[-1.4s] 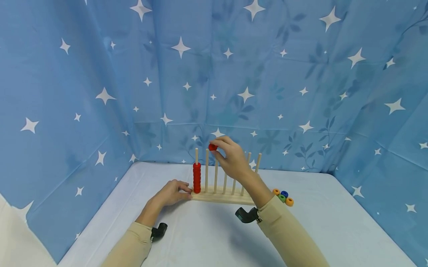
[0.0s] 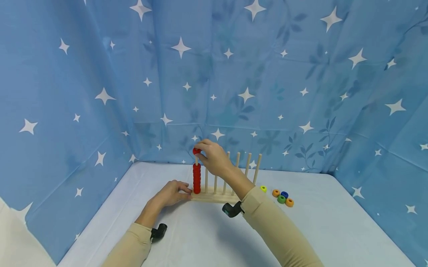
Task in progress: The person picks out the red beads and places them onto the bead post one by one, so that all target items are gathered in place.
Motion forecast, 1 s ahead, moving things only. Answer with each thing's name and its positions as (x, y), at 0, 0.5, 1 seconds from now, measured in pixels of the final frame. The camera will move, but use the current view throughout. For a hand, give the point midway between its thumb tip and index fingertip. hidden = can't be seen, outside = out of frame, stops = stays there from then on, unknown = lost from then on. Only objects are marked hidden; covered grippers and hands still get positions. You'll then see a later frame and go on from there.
red bead: (197, 151) (196, 152) (196, 161)

